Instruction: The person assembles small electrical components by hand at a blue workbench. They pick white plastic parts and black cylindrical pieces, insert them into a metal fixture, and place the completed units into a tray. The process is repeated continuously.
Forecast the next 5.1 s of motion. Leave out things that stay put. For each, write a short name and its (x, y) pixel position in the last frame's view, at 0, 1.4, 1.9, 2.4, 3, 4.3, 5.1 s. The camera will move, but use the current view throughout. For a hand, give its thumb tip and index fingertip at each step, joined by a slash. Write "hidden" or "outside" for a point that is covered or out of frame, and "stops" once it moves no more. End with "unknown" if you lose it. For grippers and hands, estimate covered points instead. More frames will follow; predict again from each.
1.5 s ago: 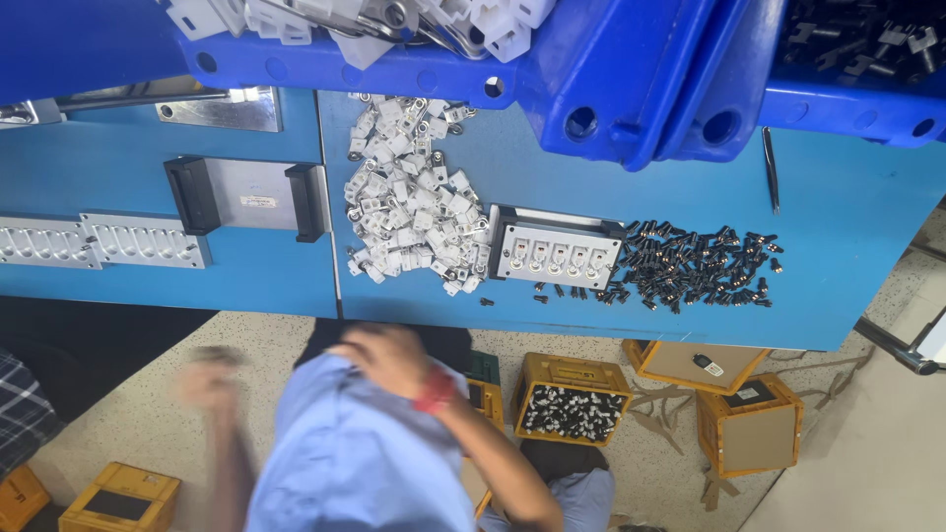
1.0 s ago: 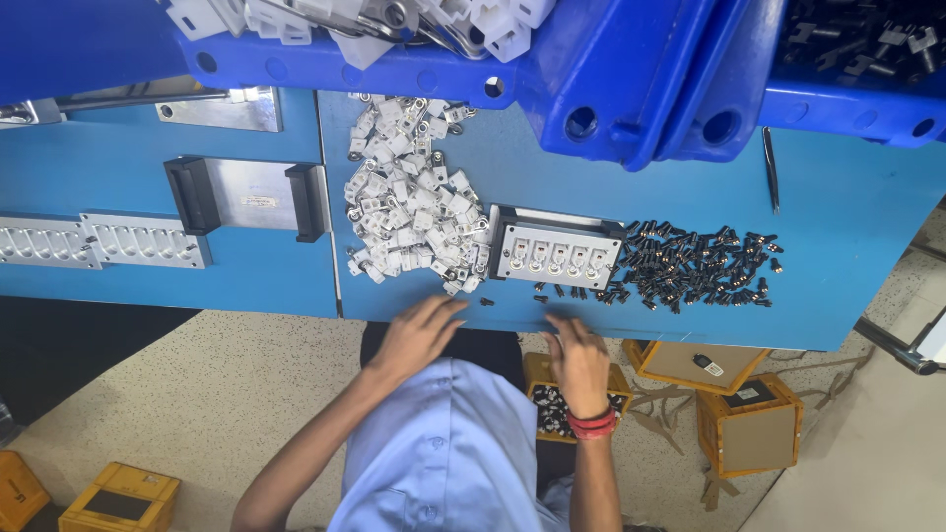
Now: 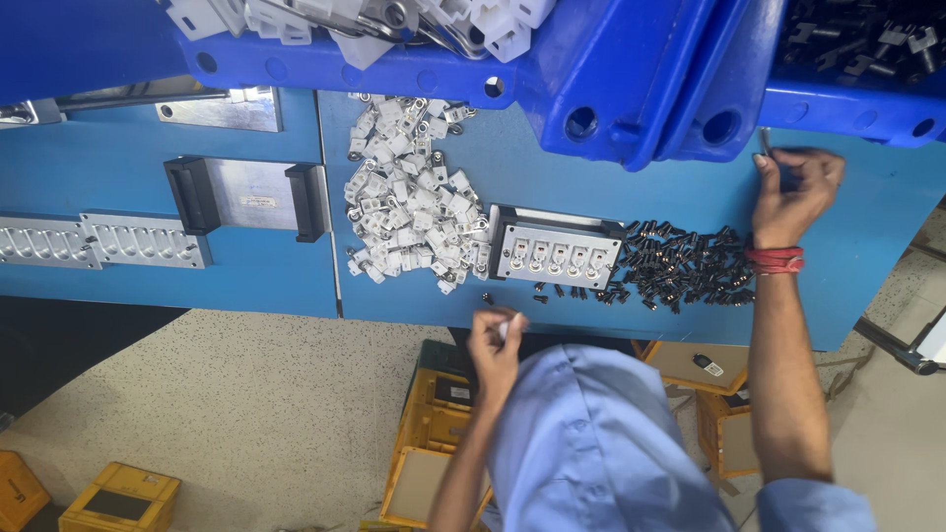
black pen-like tool: (770, 160) (358, 298) (115, 255) hidden hidden hidden (534, 397)
five-slot metal fixture plate: (143, 241) (143, 241) (137, 242) (223, 403) (559, 280) (554, 262) (554, 262)
small white plastic part: (504, 330) (247, 266) hidden hidden (473, 344) (458, 346) (494, 345)
small black cylindrical piece: (486, 299) (486, 299) (486, 299) (486, 299) (486, 299) (468, 344) hidden
left hand: (517, 319)/(510, 313) (228, 254)/(246, 242) (137, 208)/(133, 194) (313, 336)/(311, 327) (487, 342)/(482, 324) (461, 351)/(469, 325) (498, 353)/(497, 321)
right hand: (759, 155)/(779, 154) (351, 303)/(372, 296) (160, 307)/(158, 288) (243, 441)/(245, 395) (554, 314)/(580, 287) (480, 362)/(468, 349) (522, 386)/(509, 380)

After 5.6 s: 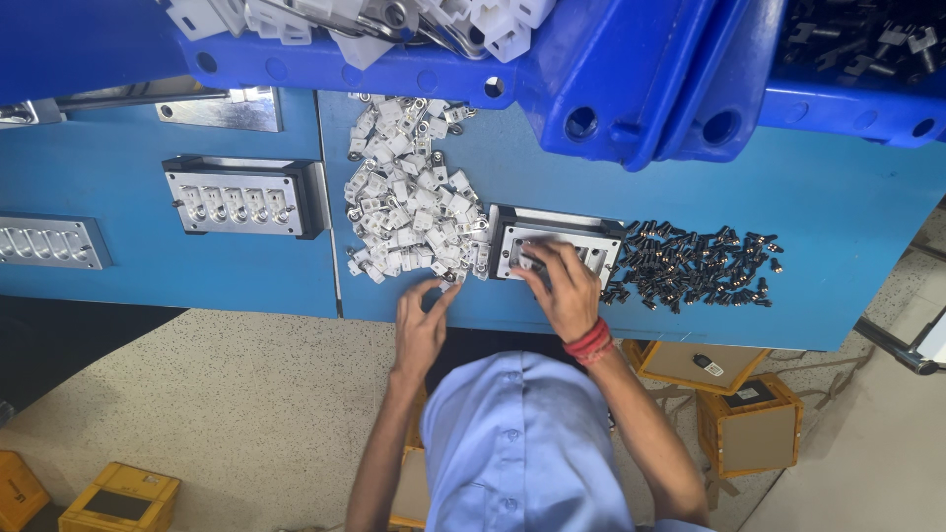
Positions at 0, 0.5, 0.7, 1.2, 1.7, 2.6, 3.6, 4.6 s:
black pen-like tool: (544, 276) (551, 309) hidden hidden hidden hidden hidden (537, 402)
small white plastic part: (446, 285) (465, 306) (455, 324) (494, 341) (482, 335) (528, 326) (538, 255) (538, 255)
small white plastic part: hidden hidden hidden hidden hidden hidden (474, 316) (493, 336)
small black cylindrical piece: (536, 299) (533, 301) (529, 299) (514, 314) (496, 332) hidden hidden hidden
left hand: (438, 307)/(458, 284) (469, 312)/(461, 300) (448, 318)/(455, 322) (509, 346)/(507, 320) (488, 339)/(492, 313) (522, 372)/(520, 310) (475, 322)/(479, 307) (498, 342)/(505, 314)
right hand: (512, 274)/(527, 245) (532, 305)/(544, 286) (531, 307)/(534, 295) (506, 349)/(508, 332) (499, 332)/(497, 319) (522, 337)/(529, 309) (522, 333)/(529, 326) (521, 387)/(513, 378)

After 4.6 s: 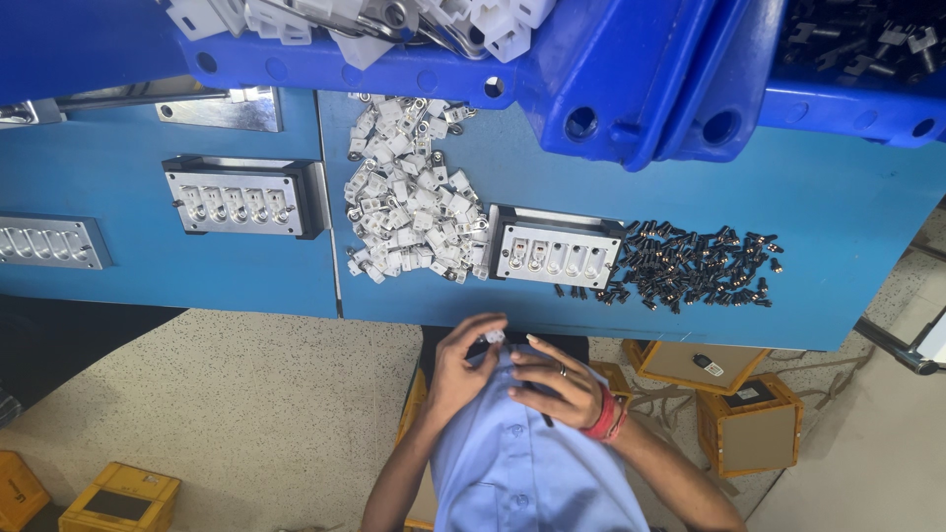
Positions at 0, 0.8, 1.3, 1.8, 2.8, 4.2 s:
black pen-like tool: (538, 402) (601, 321) hidden hidden (545, 360) (595, 314)
small white plastic part: (494, 337) (558, 257) stops
small white plastic part: hidden hidden (515, 325) (507, 334) (522, 345) (577, 261)
small white plastic part: hidden hidden hidden hidden (439, 273) (451, 310)
left hand: (498, 343)/(506, 314) (477, 287)/(481, 272) (524, 331)/(520, 319) (511, 339)/(516, 310) (527, 351)/(537, 327) (457, 311)/(456, 297)
right hand: (522, 387)/(513, 378) (568, 309)/(579, 292) (542, 360)/(551, 342) (519, 357)/(532, 336) (550, 399)/(546, 387) (570, 307)/(574, 293)

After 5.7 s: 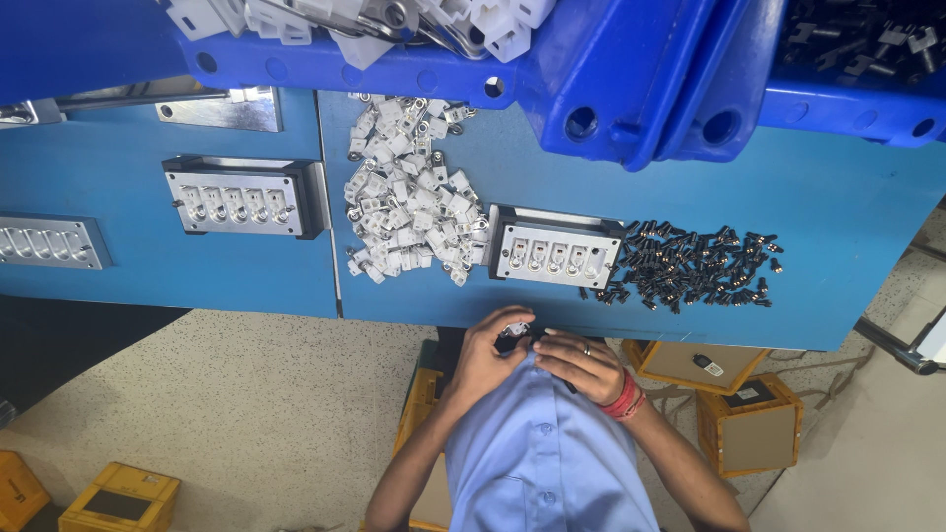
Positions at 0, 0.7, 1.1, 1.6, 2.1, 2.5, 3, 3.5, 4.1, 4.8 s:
black pen-like tool: (556, 365) (622, 301) (645, 295) hidden hidden hidden hidden hidden (616, 330) (609, 321)
five-slot metal fixture plate: (557, 257) (557, 257) (557, 257) (557, 257) (561, 257) (553, 281) (129, 224) (132, 186) stops
five-slot metal fixture plate: (44, 242) (44, 242) (44, 242) (44, 242) (44, 242) (44, 242) (44, 242) (60, 244) (428, 353) (559, 258)
small white plastic part: (519, 254) (519, 254) (519, 254) (519, 254) (519, 254) (519, 276) hidden hidden hidden hidden
small white plastic part: (538, 256) (538, 256) (538, 256) (538, 256) (538, 256) (541, 281) hidden hidden hidden hidden
small white plastic part: (516, 330) (602, 279) (597, 261) (597, 261) hidden hidden hidden hidden hidden hidden
left hand: (524, 342)/(530, 316) (516, 333)/(511, 287) (533, 300)/(527, 275) (548, 287)/(541, 268) (513, 292)/(521, 273) (437, 318)/(445, 311) (237, 325)/(237, 320) (98, 273)/(45, 220) (423, 375)/(442, 310) (543, 301)/(531, 248)
right hand: (547, 372)/(540, 361) (586, 293)/(609, 270) (610, 289)/(638, 261) (598, 286)/(612, 240) (557, 293)/(563, 217) (544, 312)/(562, 241) (146, 219)/(159, 202) (117, 149)/(130, 131) (599, 309)/(599, 296) (585, 316)/(600, 296)

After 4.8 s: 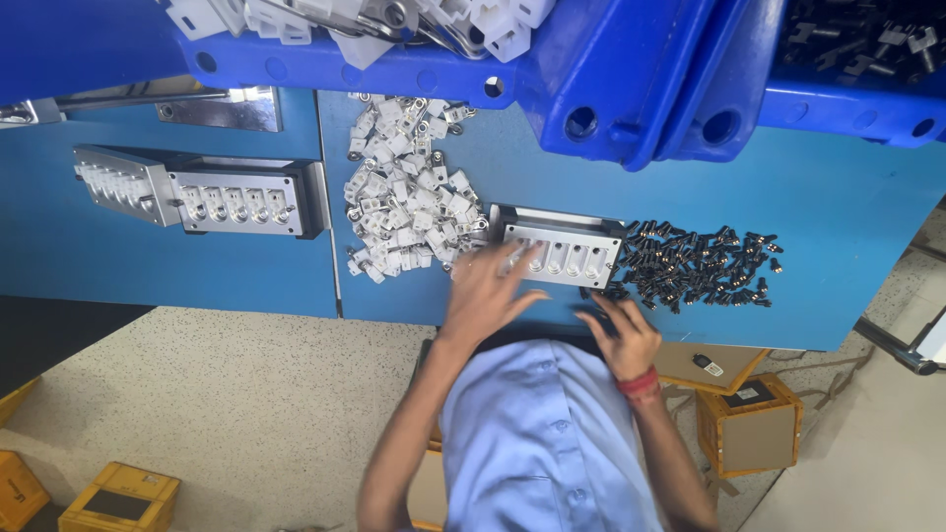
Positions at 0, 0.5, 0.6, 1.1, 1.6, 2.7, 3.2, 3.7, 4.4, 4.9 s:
black pen-like tool: (606, 321) (570, 340) (550, 351) (527, 335) (545, 379) (626, 327) (589, 331) (531, 341) (534, 371) (561, 298)
small white plastic part: (458, 279) (460, 282) (465, 305) (492, 326) (511, 335) (519, 254) stops
small white plastic part: hidden hidden hidden hidden hidden (476, 271) (473, 290) (504, 334) (499, 326) (544, 279)
left hand: (540, 301)/(528, 248) (466, 291)/(450, 282) (474, 308)/(456, 304) (500, 332)/(506, 313) (519, 340)/(525, 317) (470, 284)/(481, 269) (477, 303)/(467, 295) (498, 335)/(512, 324) (508, 342)/(508, 314) (470, 299)/(487, 278)
right hand: (582, 315)/(597, 296) (541, 349)/(549, 331) (523, 363)/(534, 343) (527, 334)/(526, 321) (539, 380)/(532, 368) (611, 316)/(618, 303) (565, 321)/(572, 313) (502, 344)/(520, 331) (524, 369)/(519, 357) (524, 294)/(544, 270)

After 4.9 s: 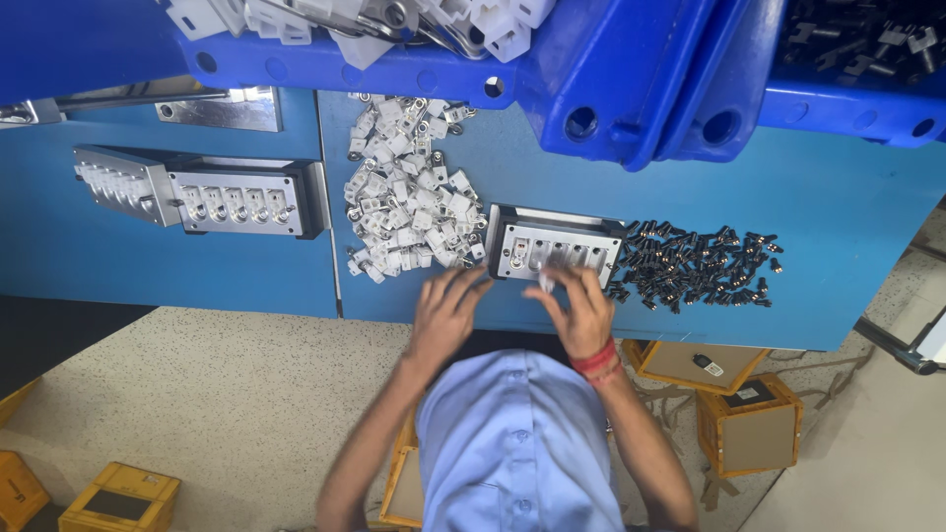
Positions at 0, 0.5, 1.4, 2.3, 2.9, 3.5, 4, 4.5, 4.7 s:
black pen-like tool: (562, 297) (622, 328) hidden (543, 388) (576, 276) (623, 303) (624, 306) (598, 318) (579, 328)
small white plastic part: (545, 278) (539, 254) stops
small white plastic part: hidden hidden (509, 339) (502, 333) (561, 255) stops
small white plastic part: hidden hidden hidden (444, 274) (444, 273) (499, 321) (528, 328) (515, 323) (517, 324)
left hand: (471, 298)/(488, 277) (478, 290)/(485, 278) (513, 345)/(521, 323) (506, 337)/(514, 313) (447, 295)/(447, 280) (501, 333)/(495, 323) (538, 336)/(540, 317) (523, 331)/(526, 312) (521, 333)/(531, 310)
right hand: (525, 293)/(546, 268) (602, 313)/(616, 299) (515, 353)/(523, 337) (524, 377)/(522, 370) (551, 273)/(571, 248) (610, 292)/(620, 277) (604, 292)/(612, 282) (579, 315)/(594, 297) (557, 316)/(563, 307)

